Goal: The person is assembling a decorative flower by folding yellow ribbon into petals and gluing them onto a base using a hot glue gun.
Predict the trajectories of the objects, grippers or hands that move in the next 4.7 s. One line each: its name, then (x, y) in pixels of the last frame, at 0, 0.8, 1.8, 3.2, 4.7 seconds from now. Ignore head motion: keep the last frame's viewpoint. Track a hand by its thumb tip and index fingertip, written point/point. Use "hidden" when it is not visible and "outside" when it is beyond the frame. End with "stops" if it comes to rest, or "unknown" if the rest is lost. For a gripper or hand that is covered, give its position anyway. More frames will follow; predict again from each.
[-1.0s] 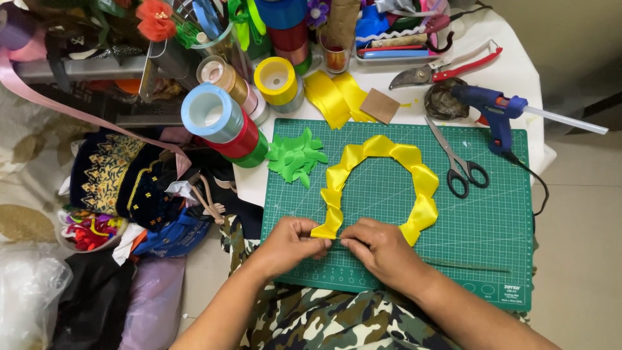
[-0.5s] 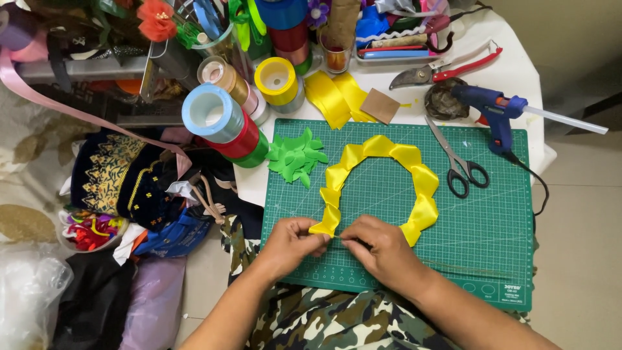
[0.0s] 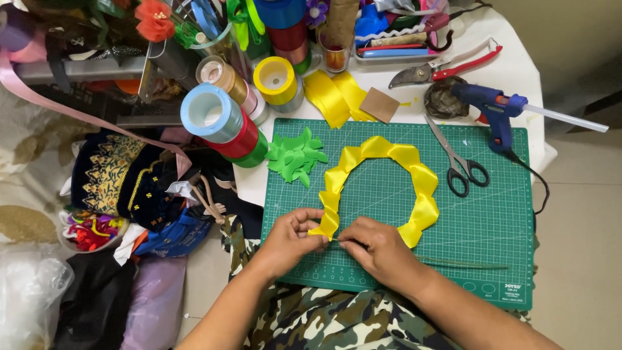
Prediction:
folded yellow ribbon petal strip: (399, 155) (399, 156) (415, 176) stops
thin green floral wire: (424, 261) (428, 252) (434, 261) (419, 258) (411, 254)
blue hot glue gun: (493, 108) (493, 108) (493, 108) (493, 105) (379, 236)
left hand: (327, 240)/(328, 215) (335, 239)/(335, 233) (339, 227)/(345, 228) (323, 229)/(327, 210) (325, 231)/(333, 217)
right hand: (340, 245)/(338, 241) (346, 250)/(343, 246) (353, 254)/(351, 251) (481, 127)/(504, 113) (379, 248)/(387, 249)

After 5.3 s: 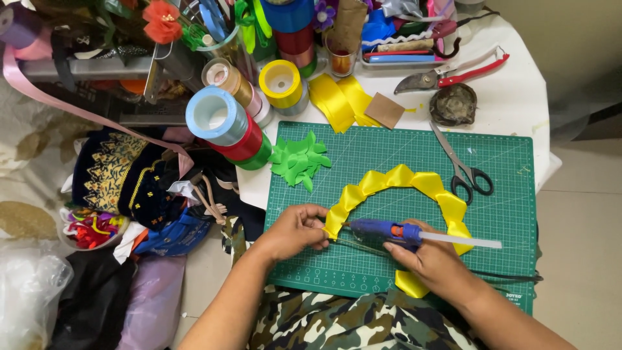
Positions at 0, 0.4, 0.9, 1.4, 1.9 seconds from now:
blue hot glue gun: (389, 233) (392, 227) (425, 205) (490, 113) (490, 121)
right hand: (388, 246)/(395, 246) (390, 238)/(394, 237) (415, 226)/(422, 221) (479, 124)/(492, 113) (403, 266)/(404, 238)

